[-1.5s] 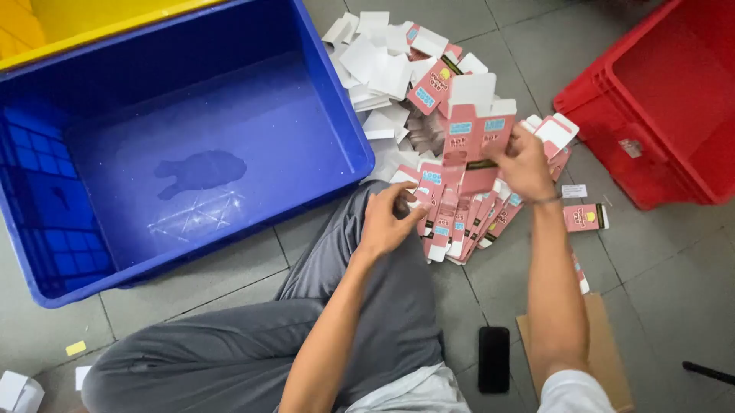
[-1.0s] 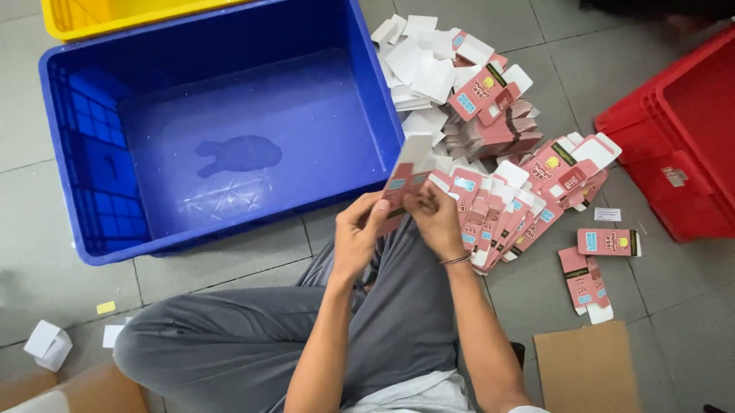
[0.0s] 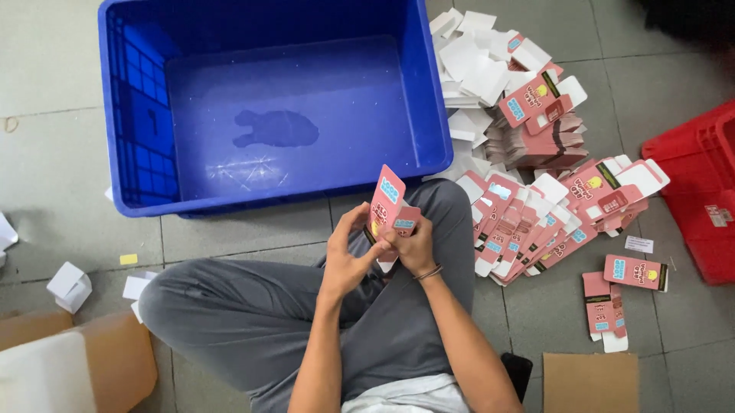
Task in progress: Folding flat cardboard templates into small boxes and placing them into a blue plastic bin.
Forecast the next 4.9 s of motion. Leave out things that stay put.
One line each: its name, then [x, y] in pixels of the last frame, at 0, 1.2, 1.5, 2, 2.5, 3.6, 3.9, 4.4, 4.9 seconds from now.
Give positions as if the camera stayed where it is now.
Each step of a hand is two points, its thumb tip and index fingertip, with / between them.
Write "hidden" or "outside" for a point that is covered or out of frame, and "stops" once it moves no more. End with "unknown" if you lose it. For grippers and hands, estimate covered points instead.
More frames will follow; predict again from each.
pink cardboard box: [390, 215] [368, 238] [368, 243] [367, 247] [370, 237] [380, 225] [368, 230] [342, 260] [360, 270]
left hand: [391, 245]/[367, 205] [367, 253]/[343, 206] [366, 262]/[346, 215] [362, 262]/[353, 235] [361, 254]/[348, 223] [385, 292]/[341, 223] [367, 254]/[331, 226] [364, 283]/[325, 238] [355, 288]/[326, 276]
right hand: [379, 233]/[391, 227] [369, 242]/[386, 198] [365, 255]/[380, 209] [369, 265]/[372, 229] [371, 265]/[381, 227] [397, 210]/[410, 190] [382, 242]/[395, 215] [362, 259]/[360, 220] [368, 286]/[380, 254]

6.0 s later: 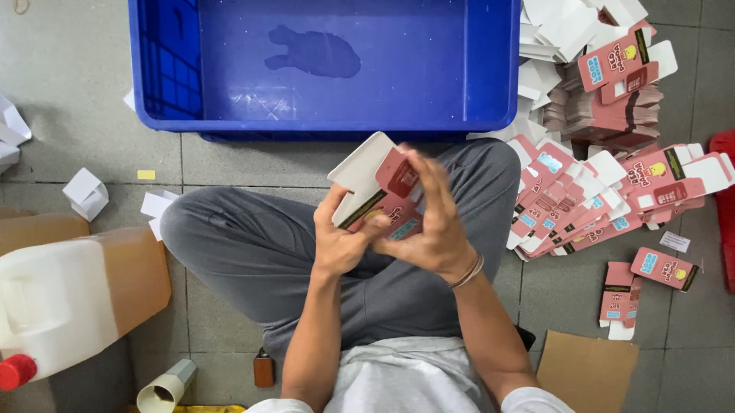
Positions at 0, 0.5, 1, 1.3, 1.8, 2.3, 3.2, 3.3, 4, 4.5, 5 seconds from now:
pink cardboard box: [381, 197] [386, 216] [395, 229] [398, 242] [396, 236] [395, 237] [400, 246] [402, 248] [402, 254] [397, 206] [412, 182]
left hand: [398, 219]/[373, 182] [370, 233]/[349, 187] [374, 235]/[376, 211] [376, 243]/[377, 218] [381, 254]/[380, 224] [373, 214]/[376, 205] [395, 227]/[397, 211] [393, 228]/[396, 210] [377, 231]/[387, 199] [391, 235]/[378, 187] [410, 207]/[405, 174]
right hand: [365, 226]/[405, 153] [384, 246]/[417, 166] [393, 253]/[415, 202] [395, 259]/[419, 206] [390, 253]/[413, 220] [386, 249]/[411, 209] [395, 244]/[425, 210] [395, 241]/[421, 211] [403, 216]/[418, 200] [425, 190]/[409, 154] [413, 210]/[441, 153]

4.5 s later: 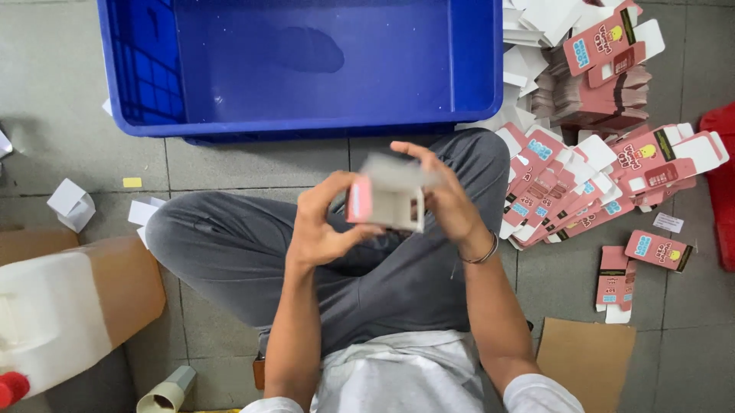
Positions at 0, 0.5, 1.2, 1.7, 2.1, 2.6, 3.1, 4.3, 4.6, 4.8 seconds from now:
pink cardboard box: [388, 201] [403, 176] [399, 149] [398, 145] [414, 160] [414, 154] [420, 165] [402, 161] stops
white cardboard insert: hidden hidden hidden [513, 36] [540, 41] [393, 122] [393, 139] [408, 146] [408, 149] [411, 153]
left hand: [383, 231]/[367, 183] [402, 202]/[395, 167] [540, 123]/[550, 107] [518, 75]/[511, 74] [544, 26]/[549, 4] [398, 108]/[391, 93] [401, 184]/[387, 111] [393, 166]/[414, 118] [388, 167]/[422, 116] [391, 173]/[419, 129]
right hand: [416, 184]/[399, 146] [405, 204]/[431, 144] [425, 162]/[436, 139] [426, 168]/[437, 163] [415, 171]/[426, 137] [412, 170]/[434, 134] [411, 178]/[438, 137] [397, 195]/[418, 158] stops

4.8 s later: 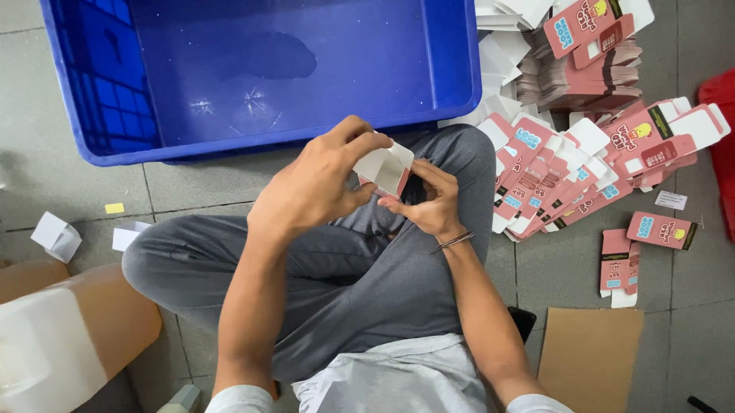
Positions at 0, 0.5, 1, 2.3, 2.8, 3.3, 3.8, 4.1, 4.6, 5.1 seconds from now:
pink cardboard box: [386, 170] [397, 163] [400, 169] [386, 178] [378, 186] [384, 182] [395, 177] [400, 166] [402, 130] outside
white cardboard insert: [384, 168] [395, 173] [398, 174] [383, 183] [386, 181] [388, 179] [390, 177] [393, 170] hidden hidden
left hand: [365, 189]/[390, 142] [394, 193]/[408, 157] [404, 206]/[397, 162] [386, 206]/[395, 174] [381, 188]/[381, 180] [389, 184]/[391, 182] [382, 189]/[394, 193] [379, 195]/[395, 194] [370, 180]/[352, 134] [337, 106]/[318, 81]
right hand: [378, 199]/[398, 166] [382, 202]/[403, 163] [380, 198]/[404, 161] [375, 207]/[394, 171] [372, 208]/[389, 174] [374, 202]/[395, 170] [381, 201]/[400, 169] [382, 191]/[402, 162] [412, 189]/[423, 132] [467, 176]/[479, 154]

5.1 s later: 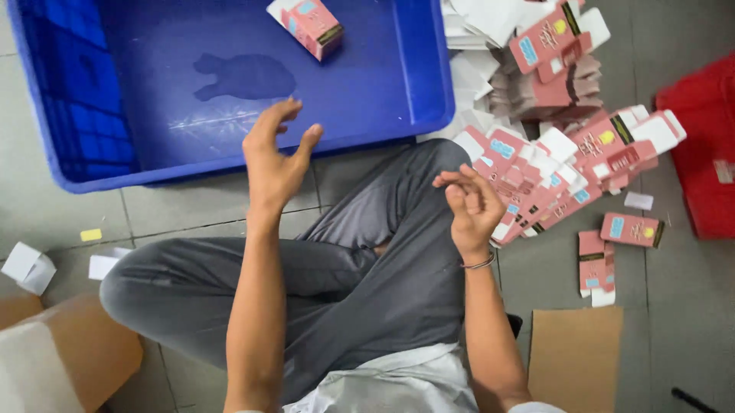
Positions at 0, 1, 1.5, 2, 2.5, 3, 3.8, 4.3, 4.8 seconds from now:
pink cardboard box: [497, 159] [506, 157] [602, 134] [493, 173] [419, 202] [403, 188] [396, 168] [360, 203] [340, 251]
left hand: [322, 126]/[302, 103] [419, 221]/[418, 205] [407, 208]/[407, 195] [470, 237]/[417, 148] [419, 239]/[374, 157] [397, 238]/[367, 167] [374, 217]/[315, 165] [333, 214]/[300, 166] [353, 266]/[307, 191]
right hand: [451, 187]/[462, 166] [496, 157]/[512, 153] [658, 125]/[658, 137] [517, 158]/[513, 162] [401, 249]/[410, 138] [390, 233]/[397, 154] [437, 151]/[388, 137] [372, 257]/[413, 163] [381, 264]/[395, 179]

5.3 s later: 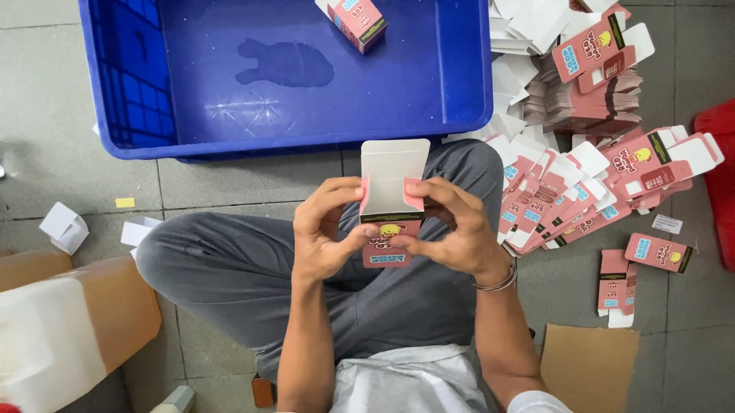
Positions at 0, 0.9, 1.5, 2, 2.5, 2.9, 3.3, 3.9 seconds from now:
pink cardboard box: [392, 216] [395, 241] [392, 239] [392, 241] [389, 240] [388, 242] [395, 248] [396, 258]
left hand: [380, 228]/[365, 194] [369, 224]/[371, 213] [374, 236]/[376, 216] [374, 209]/[377, 200] [367, 214]/[374, 208] [363, 220]/[373, 207] [369, 227]/[381, 218] [383, 242]/[384, 224]
right hand: [397, 242]/[409, 187] [397, 258]/[411, 203] [393, 255]/[409, 218] [390, 257]/[405, 203] [390, 254]/[405, 204] [391, 253]/[406, 204] [396, 257]/[410, 213] [395, 250]/[408, 219]

